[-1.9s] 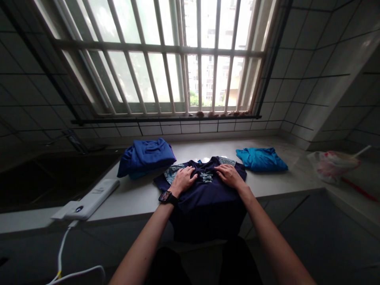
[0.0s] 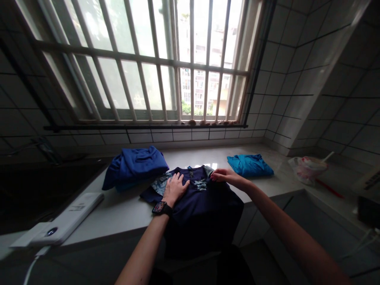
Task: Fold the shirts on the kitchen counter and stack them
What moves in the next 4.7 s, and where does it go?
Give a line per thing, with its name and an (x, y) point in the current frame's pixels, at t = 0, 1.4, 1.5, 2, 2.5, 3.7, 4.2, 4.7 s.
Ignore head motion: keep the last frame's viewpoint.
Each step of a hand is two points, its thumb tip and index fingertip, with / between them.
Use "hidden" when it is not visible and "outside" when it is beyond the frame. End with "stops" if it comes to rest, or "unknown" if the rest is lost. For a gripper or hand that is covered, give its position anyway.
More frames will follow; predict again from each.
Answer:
navy T-shirt with patterned shoulders: (199, 206) (197, 206) (197, 206) (197, 207) (194, 209) (198, 207) (202, 205) (202, 198)
left hand: (187, 181)/(183, 175) (187, 181)/(183, 175) (188, 181)/(184, 176) (189, 184)/(186, 176) (155, 193)/(149, 195) (188, 182)/(188, 180) (181, 207)/(180, 204) (180, 194)/(188, 185)
right hand: (214, 172)/(215, 173) (202, 182)/(202, 185) (201, 186)/(201, 190) (205, 178)/(203, 176) (206, 178)/(205, 176) (201, 177)/(200, 175) (224, 204)/(219, 199) (227, 195)/(217, 191)

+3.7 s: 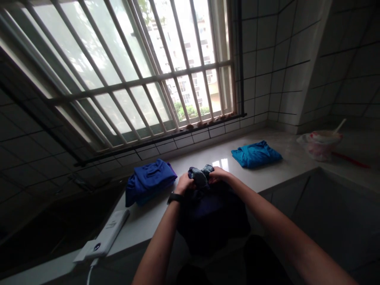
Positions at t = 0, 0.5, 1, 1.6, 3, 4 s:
navy T-shirt with patterned shoulders: (210, 206) (211, 204) (212, 197) (215, 191) (213, 198) (209, 195)
left hand: (196, 184)/(195, 182) (192, 209)/(191, 207) (191, 197)/(197, 187) (193, 195)/(199, 190) (191, 212)/(190, 200) (189, 202)/(192, 192)
right hand: (207, 177)/(206, 176) (232, 199)/(226, 195) (235, 190)/(225, 188) (234, 188)/(225, 182) (241, 206)/(234, 192) (238, 187)/(226, 180)

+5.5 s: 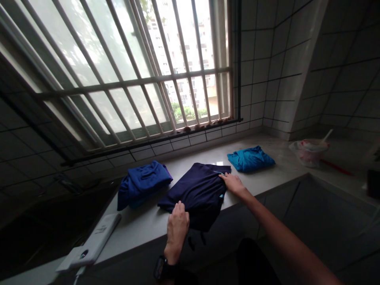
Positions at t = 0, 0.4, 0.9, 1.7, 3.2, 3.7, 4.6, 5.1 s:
navy T-shirt with patterned shoulders: (198, 195) (197, 192) (195, 195) (201, 190) (204, 184) (165, 152) (146, 175) (141, 174)
left hand: (183, 211)/(185, 204) (188, 217)/(182, 205) (173, 233)/(184, 216) (188, 201)/(187, 192) (203, 186)/(192, 185) (158, 151)/(147, 146) (150, 171)/(149, 171) (183, 181)/(185, 180)
right hand: (227, 179)/(219, 175) (209, 215)/(207, 197) (220, 212)/(212, 203) (212, 200)/(208, 190) (211, 183)/(210, 181) (214, 180)/(212, 183) stops

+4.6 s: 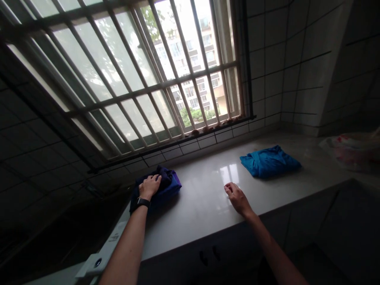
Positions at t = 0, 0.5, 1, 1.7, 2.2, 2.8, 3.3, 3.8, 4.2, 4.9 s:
turquoise T-shirt with white logo: (270, 162) (270, 162) (270, 162) (270, 162) (270, 159) (262, 149) (218, 165) (213, 177) (214, 189) (216, 190)
left hand: (159, 178)/(160, 177) (191, 188)/(194, 186) (196, 195)/(199, 195) (197, 196)/(199, 195) (197, 196)/(198, 194) (196, 196)/(199, 195) (206, 201)/(202, 191) (196, 193)/(198, 191) (193, 190)/(192, 186) (191, 192)/(190, 183)
right hand: (226, 187)/(225, 190) (226, 187)/(225, 190) (225, 187)/(225, 190) (226, 188)/(224, 194) (243, 167)/(244, 165) (263, 130)/(264, 129) (200, 126)/(203, 128) (213, 135)/(210, 132) (221, 191)/(220, 184) (238, 174)/(239, 172)

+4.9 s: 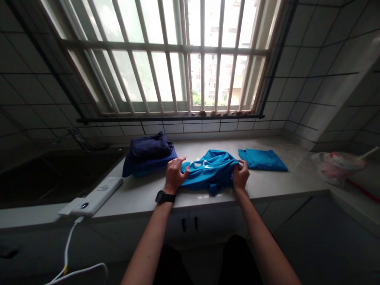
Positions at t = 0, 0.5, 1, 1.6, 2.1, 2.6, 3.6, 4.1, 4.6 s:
turquoise T-shirt with white logo: (210, 171) (210, 171) (209, 170) (208, 171) (211, 188) (209, 214) (199, 198) (203, 197) (202, 196)
left hand: (188, 167)/(187, 159) (194, 175)/(195, 172) (184, 166)/(186, 165) (196, 178)/(198, 172) (194, 188)/(196, 190) (180, 150)/(177, 160) (164, 163)/(167, 159) (191, 172)/(194, 169) unknown
right hand: (236, 162)/(236, 161) (230, 166)/(231, 163) (226, 166)/(232, 161) (224, 170)/(222, 167) (224, 177)/(223, 176) (226, 142)/(226, 145) (214, 175)/(217, 166) (215, 176)/(218, 164) (215, 173)/(216, 162)

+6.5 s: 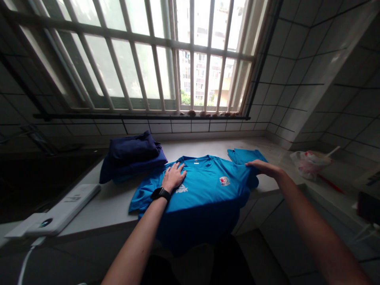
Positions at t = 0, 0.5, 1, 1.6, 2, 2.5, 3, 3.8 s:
right hand: (243, 164)/(249, 168) (222, 173)/(223, 179) (217, 184)/(219, 180) (221, 194)/(219, 187) (218, 193)/(222, 196) (224, 170)/(223, 170) (220, 189)/(225, 192) (213, 168)/(212, 164)

